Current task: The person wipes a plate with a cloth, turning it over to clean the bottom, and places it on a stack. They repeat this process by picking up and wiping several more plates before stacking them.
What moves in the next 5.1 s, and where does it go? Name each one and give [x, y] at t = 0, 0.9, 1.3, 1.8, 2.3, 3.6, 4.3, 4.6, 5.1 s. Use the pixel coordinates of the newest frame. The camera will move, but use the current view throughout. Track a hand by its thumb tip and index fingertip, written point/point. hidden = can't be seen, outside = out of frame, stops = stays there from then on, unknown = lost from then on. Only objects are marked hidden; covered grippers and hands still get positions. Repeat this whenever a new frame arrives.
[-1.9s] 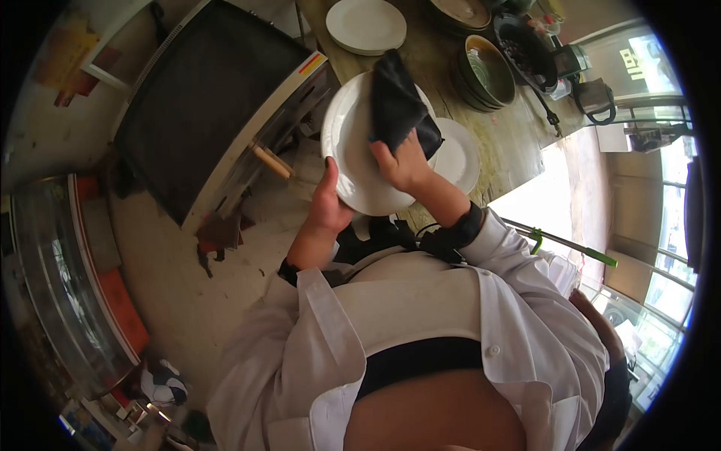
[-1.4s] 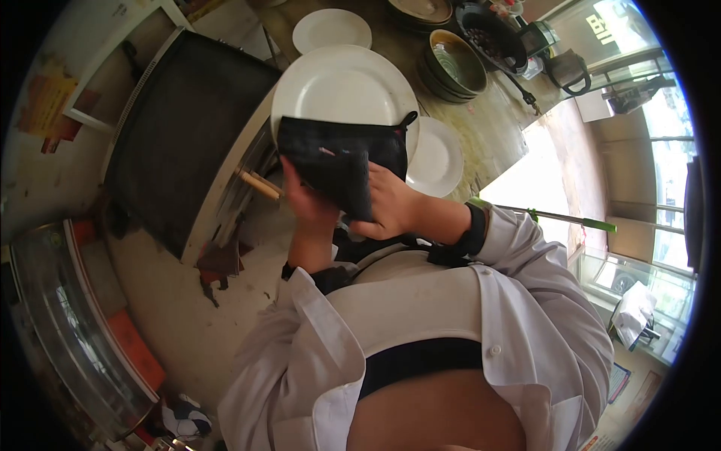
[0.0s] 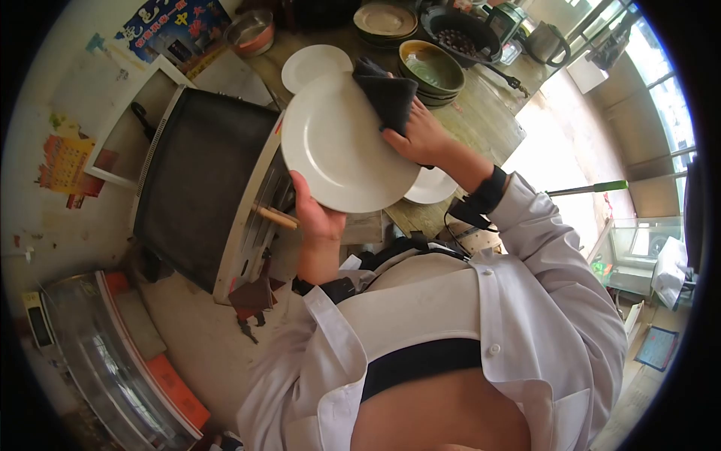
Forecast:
dark cloth: [386, 94] [396, 91] [403, 143] [415, 133] [393, 128] [469, 111] [447, 127] [454, 119] [505, 131]
white plate: [350, 142] [389, 149] [406, 188] [368, 153] [331, 84] [380, 85] [377, 76] [370, 85] [481, 80]
left hand: [295, 170]/[318, 145] [323, 155]/[352, 137] [342, 160]/[374, 154] [293, 145]/[321, 134] [253, 134]/[271, 97] [309, 111]/[322, 92] [319, 130]/[337, 100] [282, 115]/[287, 90] unknown
right hand: [392, 133]/[383, 98] [386, 128]/[379, 84] [380, 119]/[385, 105] [413, 103]/[405, 101] [419, 103]/[395, 98] [473, 106]/[460, 100] [458, 121]/[443, 106] [467, 105]/[453, 96] [532, 122]/[506, 103]

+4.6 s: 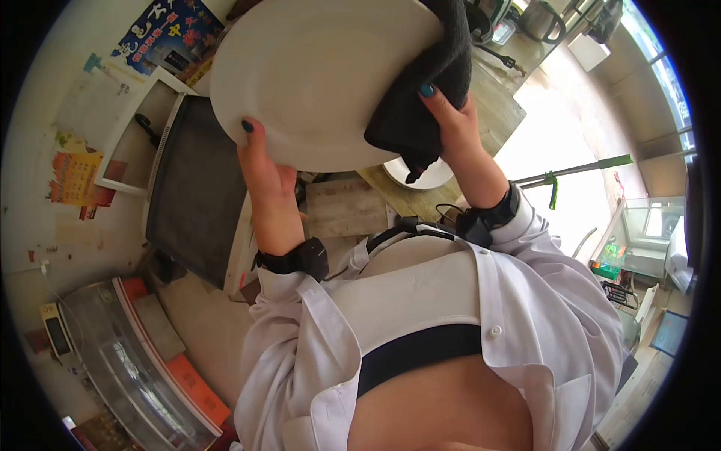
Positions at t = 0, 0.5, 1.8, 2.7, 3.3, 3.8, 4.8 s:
dark cloth: [420, 99] [489, 109] [500, 121] [430, 108] [447, 103] [462, 96] [474, 106]
white plate: [332, 77] [458, 59] [464, 73] [345, 92] [358, 73] [383, 47] [401, 55]
right hand: [430, 83]/[417, 77] [517, 96]/[487, 79] [521, 102]/[500, 86] [445, 92]/[431, 86] [462, 82]/[449, 74] [473, 81]/[461, 66] [485, 99]/[475, 82]

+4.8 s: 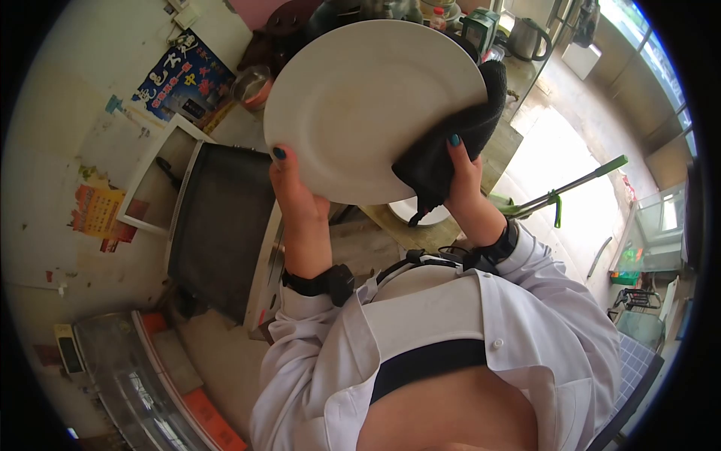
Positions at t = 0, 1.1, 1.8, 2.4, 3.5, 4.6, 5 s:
dark cloth: [447, 144] [460, 144] [464, 187] [484, 203] [480, 202] [510, 209] [509, 204]
white plate: [375, 112] [393, 99] [317, 140] [312, 117] stops
white plate: [419, 205] [419, 205] [419, 205] [419, 205] [419, 205] [412, 195] [395, 197]
left hand: [282, 146]/[300, 113] [326, 148]/[342, 124] [304, 145]/[312, 139] [300, 122]/[308, 124] [310, 128]/[310, 142] [391, 197]/[381, 194] [369, 195]/[364, 191]
right hand: [455, 136]/[448, 121] [462, 139]/[456, 124] [467, 192]/[466, 182] [487, 209]/[491, 201] [484, 206]/[486, 201] [547, 214]/[523, 198] [546, 208]/[522, 193]

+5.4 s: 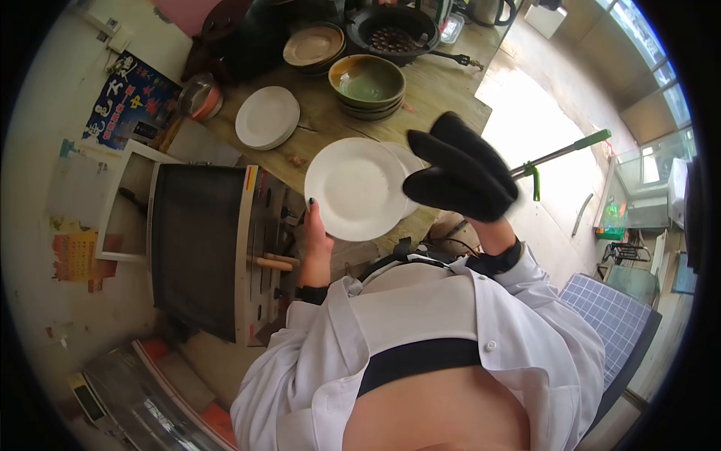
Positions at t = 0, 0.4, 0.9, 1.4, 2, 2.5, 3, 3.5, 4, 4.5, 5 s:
dark cloth: [462, 169] [363, 167] [348, 167] [336, 167] [351, 122] [352, 123] [382, 160] [363, 172] [409, 153] [401, 172] [433, 153]
white plate: [356, 189] [376, 184] [325, 171] [358, 178] [328, 172] [340, 178] [368, 206] [295, 152] [316, 156] [314, 143] [314, 176]
left hand: [319, 198]/[327, 189] [329, 195]/[339, 181] [274, 207]/[289, 178] [297, 205]/[312, 179] [273, 209]/[288, 177] [281, 207]/[298, 176] [312, 188]/[326, 181] [242, 205]/[255, 176] [248, 190]/[247, 160] [258, 198]/[279, 154] [259, 205]/[248, 165]
right hand: [453, 185]/[453, 151] [361, 185]/[364, 141] [379, 178]/[362, 137] [365, 182]/[353, 129] [378, 145]/[376, 95] [385, 135]/[373, 83] [370, 146]/[364, 126] [367, 147]/[350, 148] [406, 146]/[411, 116] [400, 163]/[401, 138] [422, 175]/[421, 145]

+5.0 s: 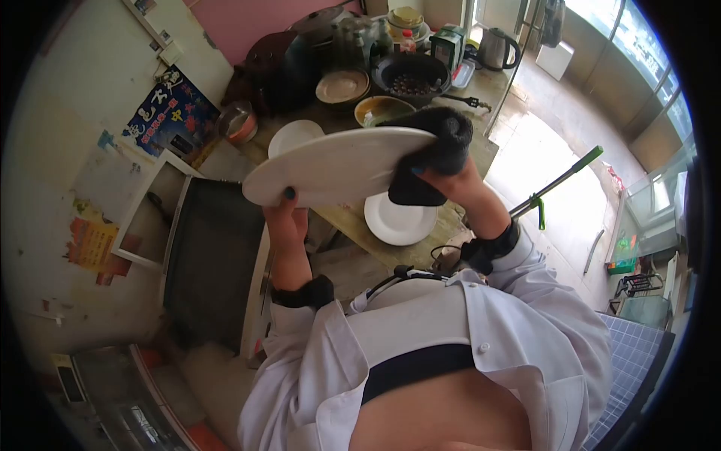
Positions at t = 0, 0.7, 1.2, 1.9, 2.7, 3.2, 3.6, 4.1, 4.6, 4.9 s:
dark cloth: [430, 152] [437, 158] [401, 190] [414, 182] [415, 193] [421, 167] [437, 152] [434, 166] [418, 185] [498, 210]
white plate: [341, 167] [353, 129] [342, 121] [349, 118] [352, 116] [345, 114] [343, 121] [357, 112] [337, 134] [301, 174]
left hand: [295, 188]/[289, 160] [289, 171]/[294, 147] [307, 174]/[324, 148] [315, 174]/[329, 152] [318, 178]/[336, 153] [306, 168]/[320, 143] [270, 168]/[281, 139] [303, 164]/[320, 137] [319, 160]/[329, 146] [291, 183]/[295, 179]
right hand: [422, 169]/[421, 146] [425, 160]/[427, 142] [392, 178]/[396, 163] [409, 170]/[404, 155] [403, 183]/[399, 167] [414, 153]/[415, 141] [422, 152]/[421, 134] [429, 158]/[424, 144] [414, 190]/[409, 170] [498, 204]/[498, 191]

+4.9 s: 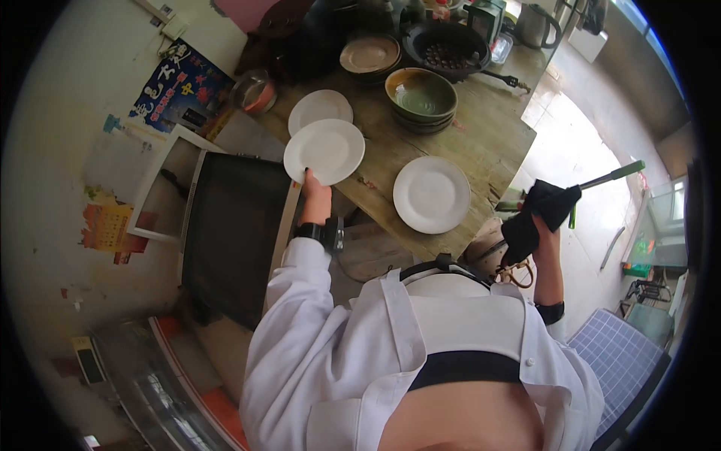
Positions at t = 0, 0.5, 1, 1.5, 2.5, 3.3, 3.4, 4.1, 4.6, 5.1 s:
dark cloth: [539, 216] [540, 244] [531, 237] [524, 241] [541, 238] [525, 221] [524, 214] [412, 170] [428, 194] [460, 212]
white plate: [324, 152] [315, 114] stops
white plate: [431, 195] [431, 195] [431, 195] [431, 195] [433, 194] [403, 198] [397, 196] [407, 210] [407, 227] [424, 229]
left hand: [313, 161]/[318, 156] [302, 124]/[312, 123] [308, 127]/[314, 128] [313, 132]/[311, 141] [414, 195]/[399, 191] [380, 198]/[372, 193] [374, 196]/[367, 191] [376, 196]/[378, 182] [388, 213]/[387, 194] [401, 222]/[398, 202]
right hand: [540, 212]/[541, 194] [542, 235]/[547, 225] [534, 229]/[538, 219] [527, 234]/[532, 225] [556, 251]/[549, 232] [558, 213]/[531, 197] [560, 209]/[533, 191] [412, 184]/[404, 135] [439, 186]/[432, 151] [466, 207]/[462, 172]

